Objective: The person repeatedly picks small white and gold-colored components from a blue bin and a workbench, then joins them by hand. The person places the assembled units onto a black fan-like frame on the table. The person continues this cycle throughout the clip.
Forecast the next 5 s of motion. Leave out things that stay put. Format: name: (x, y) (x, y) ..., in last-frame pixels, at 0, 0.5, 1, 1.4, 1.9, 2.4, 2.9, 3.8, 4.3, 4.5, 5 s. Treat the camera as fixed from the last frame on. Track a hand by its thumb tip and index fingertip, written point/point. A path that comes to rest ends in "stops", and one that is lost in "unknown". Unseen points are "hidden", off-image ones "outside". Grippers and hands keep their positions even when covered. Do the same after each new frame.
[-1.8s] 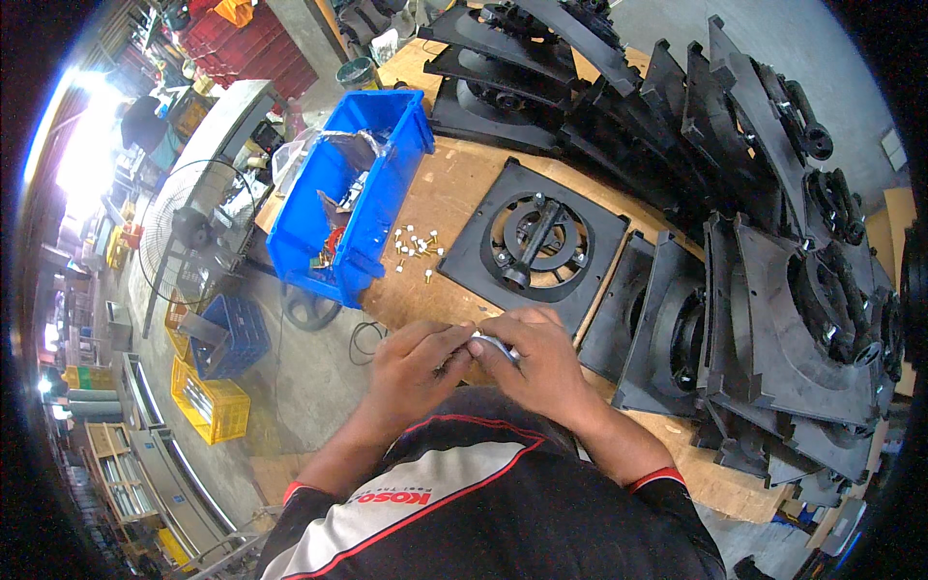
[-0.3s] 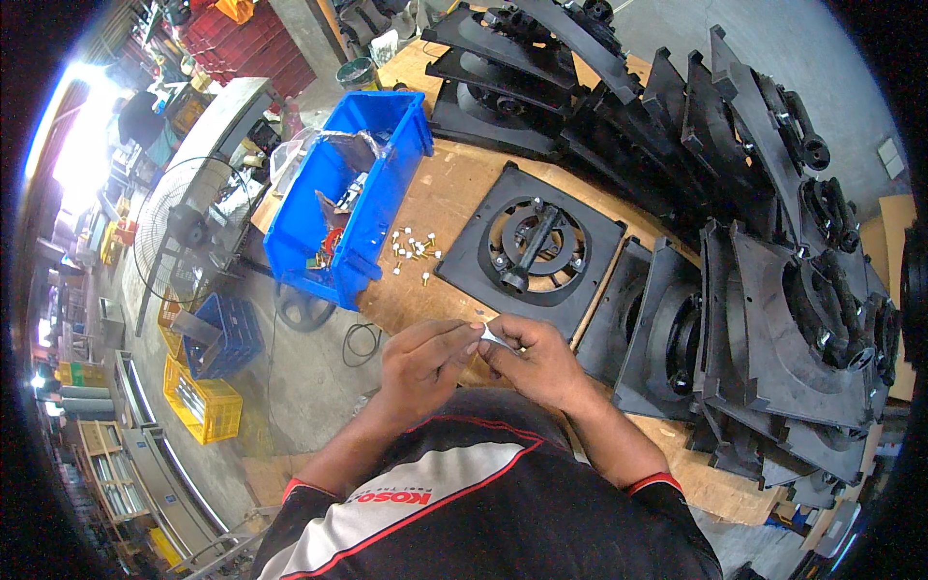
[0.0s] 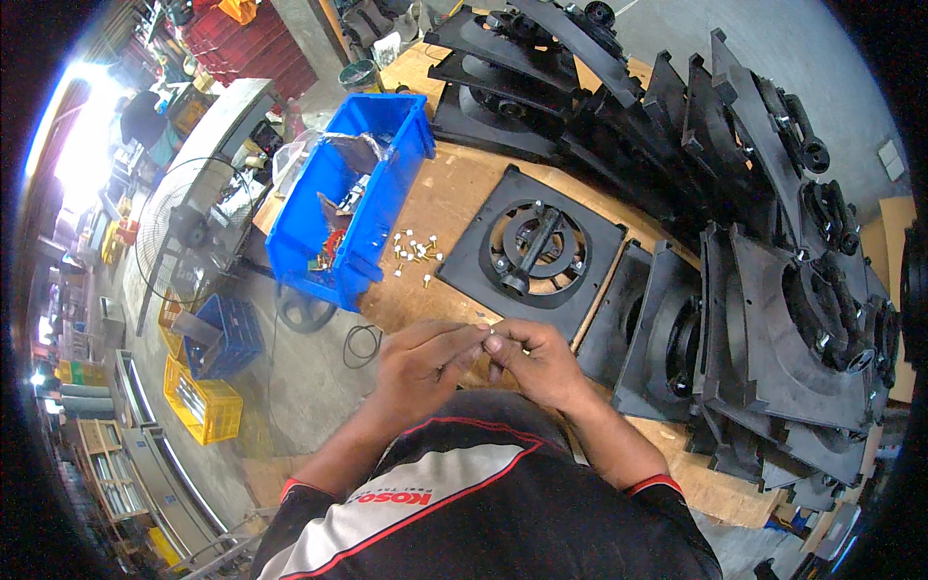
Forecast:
roll of white thread seal tape: (510, 345) (502, 358) (501, 361) (495, 350) (510, 348) (498, 348) (476, 331) (460, 259) (487, 319) (480, 315) (451, 300)
small brass threaded fitting: (487, 332) (475, 363) (468, 350) (469, 336) (475, 342) (472, 342) (457, 328) hidden hidden hidden hidden
left hand: (470, 349)/(479, 327) (461, 350)/(469, 368) (456, 351)/(462, 363) (466, 347)/(457, 339) (481, 353)/(478, 342) (466, 345)/(470, 361) (452, 333)/(455, 316) (430, 273)/(438, 264) (417, 315)/(429, 299) (344, 248)/(344, 247) (356, 267)/(358, 269)
right hand: (481, 343)/(478, 349) (483, 372)/(481, 351) (481, 369)/(473, 348) (488, 364)/(482, 349) (483, 350)/(486, 343) (483, 352)/(481, 337) (464, 338)/(470, 335) (452, 264)/(460, 268) (481, 321)/(486, 329) (474, 317)/(480, 325) (445, 303)/(452, 309)

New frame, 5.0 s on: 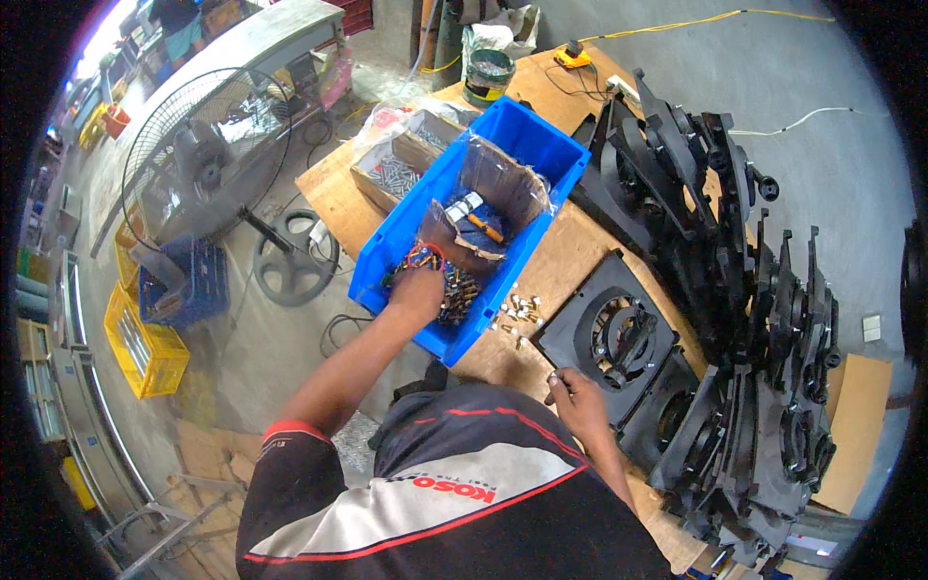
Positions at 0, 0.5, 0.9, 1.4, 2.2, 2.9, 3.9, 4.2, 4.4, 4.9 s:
roll of white thread seal tape: (557, 377) (563, 372) (557, 370) (556, 368) (548, 356) (555, 358) (559, 373) (563, 370) (568, 365) (574, 370)
small brass threaded fitting: hidden hidden hidden hidden (455, 286) (534, 365) (540, 367) (544, 355) (548, 352) (551, 360)
left hand: (430, 293)/(428, 294) (426, 295)/(432, 288) (423, 295)/(423, 292) (434, 298)/(430, 286) (455, 297)/(453, 277) (524, 376)/(527, 347) (534, 368)/(538, 357) (537, 360)/(543, 349) (541, 359)/(545, 341) (546, 369)/(554, 353)
right hand: (554, 380)/(552, 383) (560, 375)/(558, 375) (556, 374)/(553, 374) (552, 373)/(551, 370) (546, 361)/(543, 353) (538, 381)/(536, 352) (542, 386)/(547, 344) (549, 371)/(556, 346) stops

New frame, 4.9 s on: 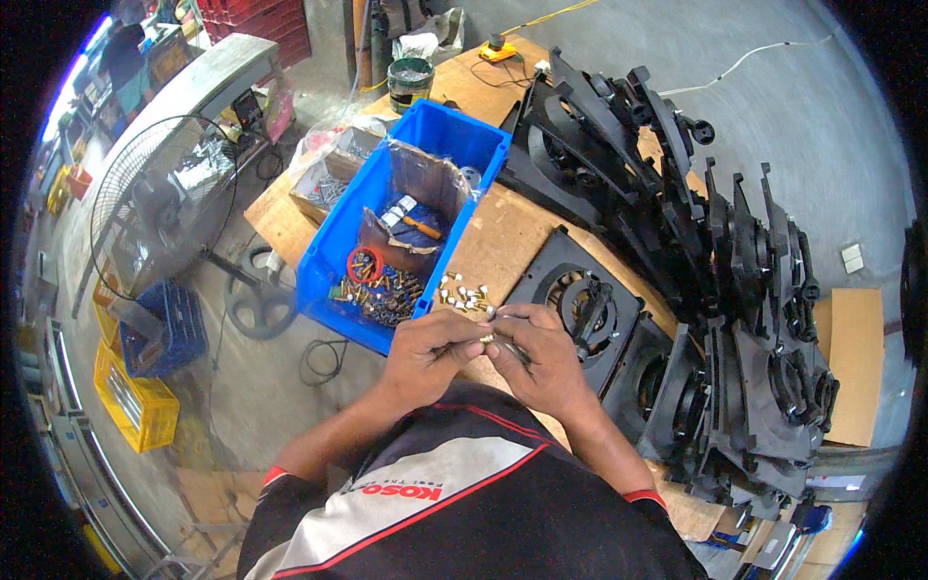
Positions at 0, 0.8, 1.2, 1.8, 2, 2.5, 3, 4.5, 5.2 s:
left hand: (481, 348)/(487, 330) (477, 343)/(485, 326) (480, 358)/(483, 337) (483, 366)/(490, 337) (483, 364)/(495, 336) (475, 352)/(479, 328) (480, 346)/(478, 355) (487, 342)/(476, 332) (487, 350)/(477, 350)
right hand: (487, 353)/(491, 325) (491, 347)/(496, 352) (488, 349)/(491, 352) (492, 360)/(492, 349) (492, 361)/(496, 346) (488, 348)/(490, 339) (490, 357)/(491, 342) (495, 347)/(486, 329) (497, 351)/(496, 347)

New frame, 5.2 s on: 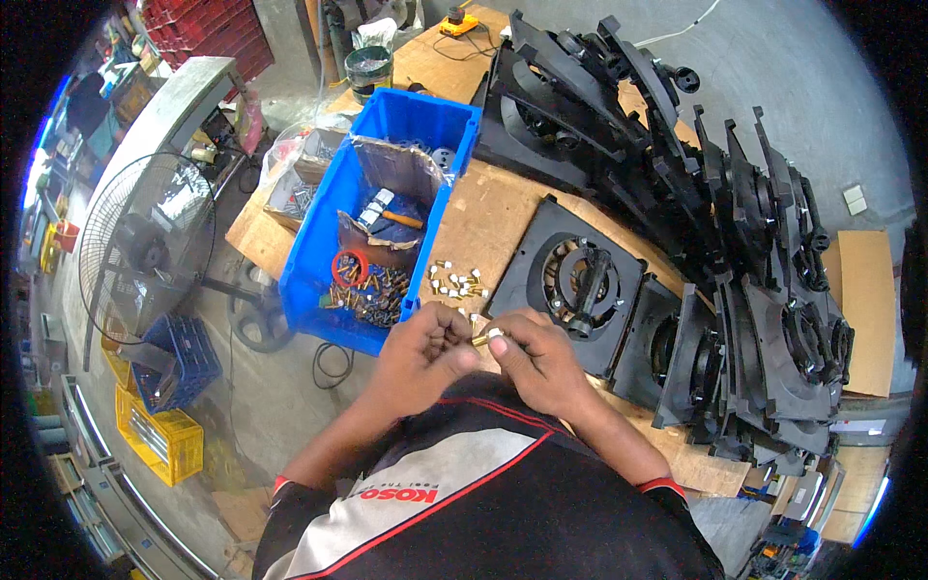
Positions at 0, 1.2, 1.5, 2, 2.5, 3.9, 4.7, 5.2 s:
roll of white thread seal tape: (515, 342) (510, 332) (512, 321) (506, 343) (499, 347) (505, 317) (496, 345) (539, 392)
left hand: (476, 344)/(468, 343) (479, 348)/(467, 329) (470, 327)/(483, 358) (475, 352)/(475, 343) (473, 343)/(466, 324) (484, 351)/(481, 312) (482, 347)/(482, 333) (473, 275)/(468, 266)
right hand: (488, 342)/(488, 336) (490, 342)/(481, 320) (486, 348)/(475, 319) (488, 353)/(486, 321) (485, 356)/(488, 339) (490, 340)/(494, 329) (486, 346)/(486, 345) (541, 396)/(535, 386)

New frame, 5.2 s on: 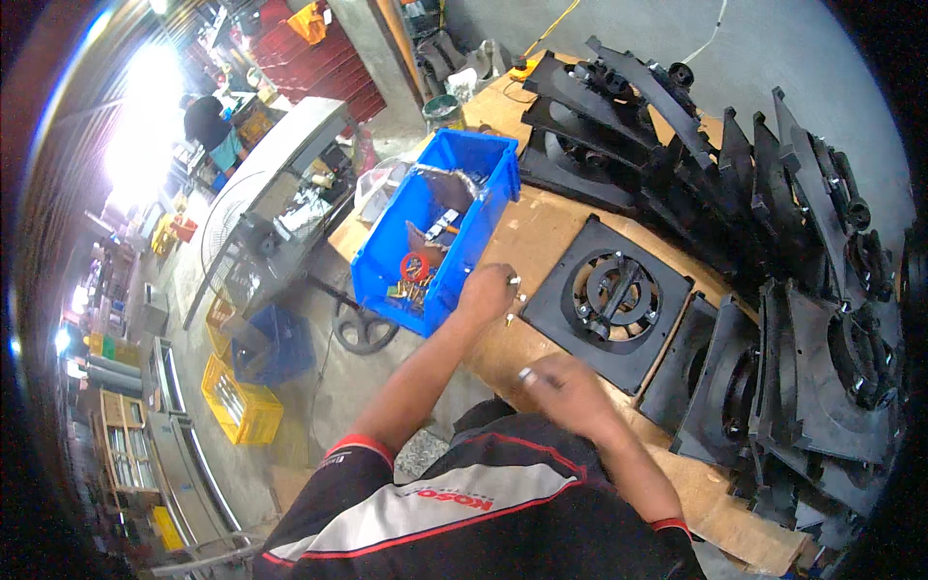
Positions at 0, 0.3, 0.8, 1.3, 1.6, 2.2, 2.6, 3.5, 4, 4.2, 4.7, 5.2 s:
roll of white thread seal tape: (529, 377) (605, 379) (598, 390) (600, 391) (586, 391) (583, 385) (594, 370) (592, 390) (593, 390) (591, 388) (611, 384) (617, 368)
small brass threaded fitting: hidden hidden hidden (411, 269) (409, 267) (573, 393) (570, 386) (571, 382) (572, 364) (571, 361) (591, 368) (586, 378)
left hand: (512, 285)/(510, 278) (505, 305)/(499, 293) (410, 289)/(409, 285) (413, 276)/(404, 274) (410, 263)/(405, 268) (564, 394)/(562, 382) (564, 381)/(558, 377) (560, 386)/(567, 368) (571, 367)/(569, 356) (569, 367)/(563, 354) (577, 387)/(587, 364) (572, 389)/(586, 365)
right hand: (528, 380)/(529, 373) (599, 385)/(595, 383) (595, 394)/(591, 393) (593, 398)/(588, 396) (584, 396)/(581, 390) (581, 395)/(570, 372) (570, 396)/(569, 370) (572, 408)/(578, 371) (574, 398)/(585, 365) (570, 394)/(581, 363) (591, 379)/(588, 365) (583, 394)/(588, 370)

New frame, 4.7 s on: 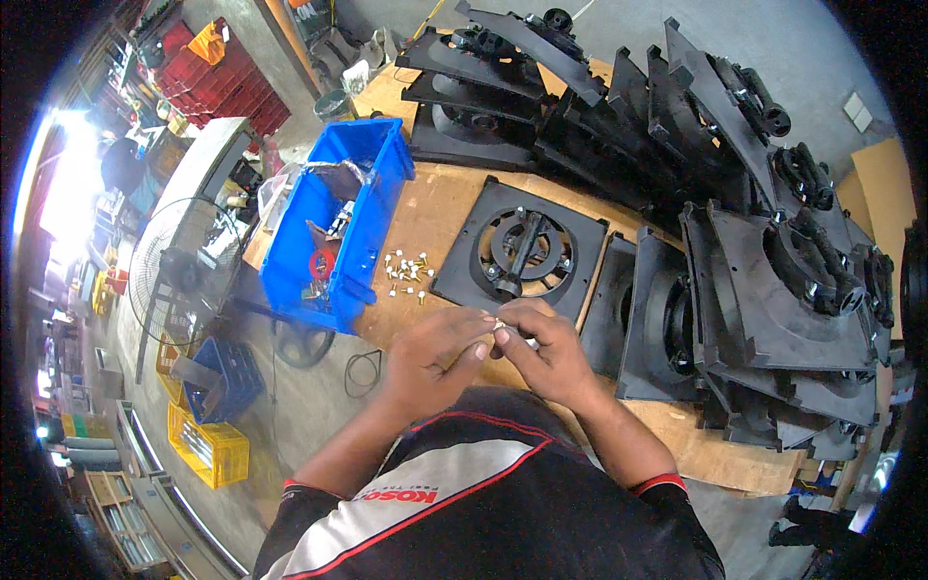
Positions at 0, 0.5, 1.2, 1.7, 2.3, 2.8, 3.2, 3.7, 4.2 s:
roll of white thread seal tape: (522, 338) (523, 320) (505, 344) (524, 316) (516, 340) (510, 345) (524, 338) (520, 333) (513, 348)
small brass threaded fitting: (494, 325) (491, 336) (477, 328) (486, 334) (487, 348) (482, 324) (492, 328) (494, 341) (487, 323)
left hand: (483, 347)/(487, 321) (476, 350)/(487, 322) (471, 338)/(472, 318) (473, 338)/(481, 345) (474, 358)/(486, 358) (476, 333)/(483, 330) (489, 342)/(478, 327) (484, 339)/(486, 360) (483, 331)/(482, 332)
right hand: (498, 337)/(493, 323) (493, 354)/(493, 328) (483, 348)/(490, 327) (494, 343)/(492, 327) (490, 362)/(489, 334) (497, 356)/(499, 321) (497, 334)/(498, 324) (499, 352)/(496, 329) (496, 358)/(502, 323)

